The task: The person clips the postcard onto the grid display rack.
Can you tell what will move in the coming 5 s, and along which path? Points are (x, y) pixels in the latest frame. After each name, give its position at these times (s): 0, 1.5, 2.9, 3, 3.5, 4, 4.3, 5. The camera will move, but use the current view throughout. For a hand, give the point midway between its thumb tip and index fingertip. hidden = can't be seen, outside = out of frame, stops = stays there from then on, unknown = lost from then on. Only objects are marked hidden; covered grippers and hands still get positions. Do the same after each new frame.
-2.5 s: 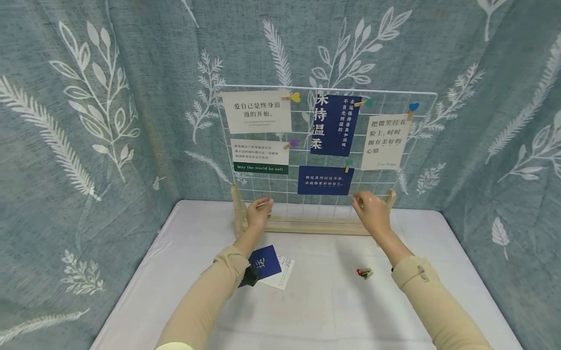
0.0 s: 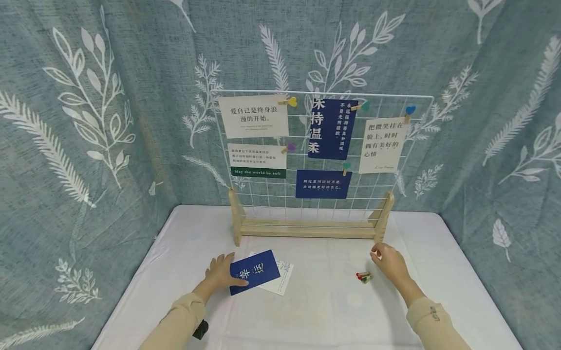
navy postcard with two large characters (幸运): (254, 272) (255, 270) (255, 270) (257, 269) (261, 265) (265, 262) (269, 259) (273, 263)
left hand: (230, 265) (229, 272) (231, 263) (231, 260) (231, 251) (243, 253) (244, 253) (249, 249)
right hand: (358, 251) (356, 262) (352, 266) (352, 266) (354, 268) (353, 270) stops

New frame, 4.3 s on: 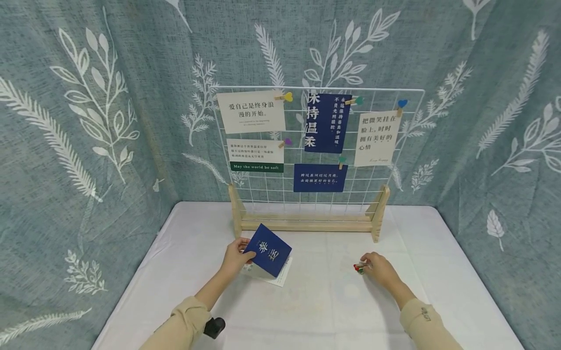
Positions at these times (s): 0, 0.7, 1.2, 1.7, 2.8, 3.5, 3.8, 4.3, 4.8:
navy postcard with two large characters (幸运): (267, 250) (272, 253) (271, 256) (271, 258) (274, 245) (281, 233) (287, 234) (306, 232) (313, 228)
wooden clip with red heart: (358, 267) (357, 265) (359, 266) (363, 261) (378, 248) (381, 250) (384, 249) (387, 245) (391, 244)
left hand: (244, 246) (249, 242) (251, 244) (252, 242) (255, 232) (261, 220) (268, 221) (285, 219) (297, 215)
right hand: (350, 263) (348, 265) (349, 267) (351, 260) (358, 246) (363, 248) (369, 249) (373, 247) (373, 241)

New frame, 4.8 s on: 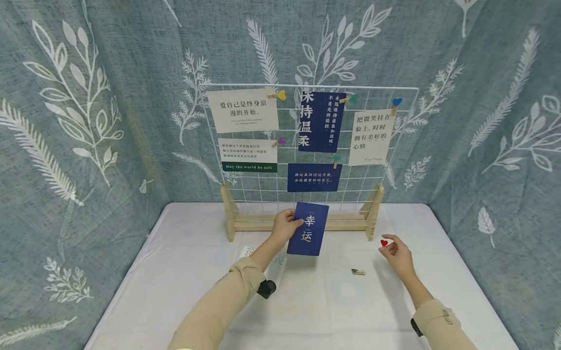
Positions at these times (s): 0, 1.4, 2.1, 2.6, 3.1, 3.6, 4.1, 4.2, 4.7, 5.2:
navy postcard with two large characters (幸运): (308, 228) (349, 227) (359, 203) (359, 196) stops
wooden clip with red heart: (386, 243) (386, 209) (386, 176) (380, 172) stops
left hand: (291, 216) (322, 218) (332, 195) (333, 189) (332, 191) (331, 192) (331, 195) stops
right hand: (368, 241) (373, 206) (371, 175) (368, 170) (365, 170) (363, 172) (365, 173) stops

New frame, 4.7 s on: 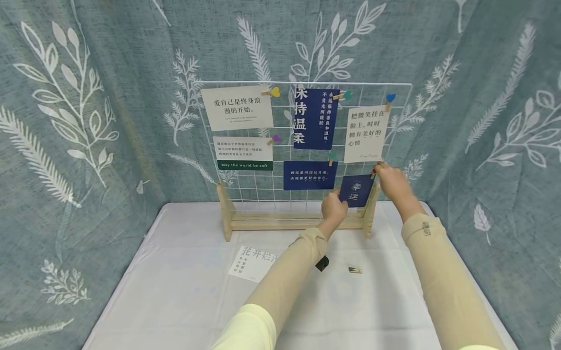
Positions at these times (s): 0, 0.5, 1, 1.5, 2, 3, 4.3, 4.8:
left hand: (329, 194) (330, 195) (318, 200) (303, 203) (280, 204) (233, 214) (230, 254) (231, 260)
right hand: (365, 174) (365, 173) (365, 171) (365, 175) (368, 182) (368, 202) (348, 243) (339, 260)

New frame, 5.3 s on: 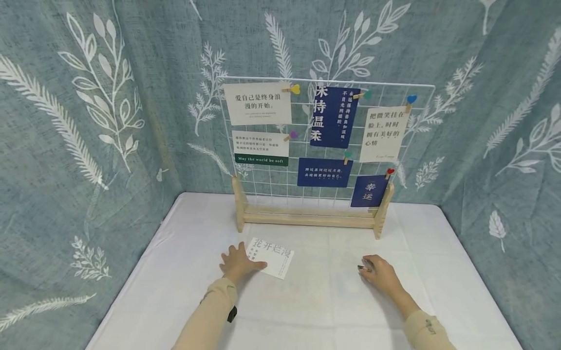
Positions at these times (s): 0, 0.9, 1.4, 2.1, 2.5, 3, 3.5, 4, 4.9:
white postcard with gray characters (花开烂漫): (270, 258) (268, 257) (268, 257) (267, 264) (273, 254) (273, 241) (267, 231) stops
wooden clip with dark green heart: (362, 267) (362, 267) (362, 267) (362, 267) (362, 268) (362, 267) (361, 267) (361, 263) (356, 246)
left hand: (244, 252) (239, 256) (243, 257) (243, 259) (247, 253) (249, 245) (244, 237) stops
right hand: (349, 262) (349, 263) (349, 263) (353, 262) (353, 261) (350, 264) (349, 266) (350, 263) (340, 245)

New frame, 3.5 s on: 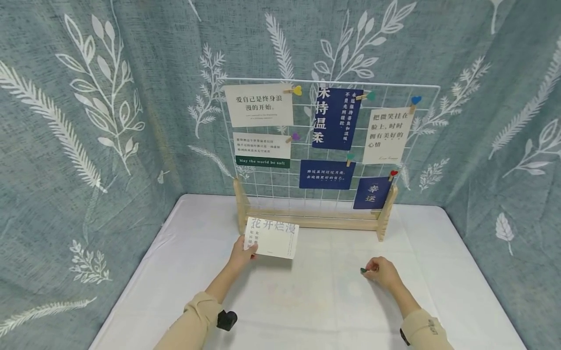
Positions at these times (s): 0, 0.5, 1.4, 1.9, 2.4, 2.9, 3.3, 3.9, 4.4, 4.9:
white postcard with gray characters (花开烂漫): (271, 237) (271, 236) (271, 237) (269, 239) (266, 238) (263, 229) (267, 220) (269, 203) (270, 196) (265, 195)
wooden clip with dark green heart: (365, 270) (365, 266) (359, 249) (350, 242) (345, 242) (340, 252) (321, 250) (304, 233) (301, 204) (295, 186)
left hand: (246, 240) (247, 237) (245, 240) (245, 243) (243, 242) (241, 234) (243, 225) (245, 208) (247, 199) (240, 200)
right hand: (353, 269) (353, 266) (343, 247) (333, 242) (327, 242) (318, 249) (306, 242) (292, 229) (289, 200) (285, 185)

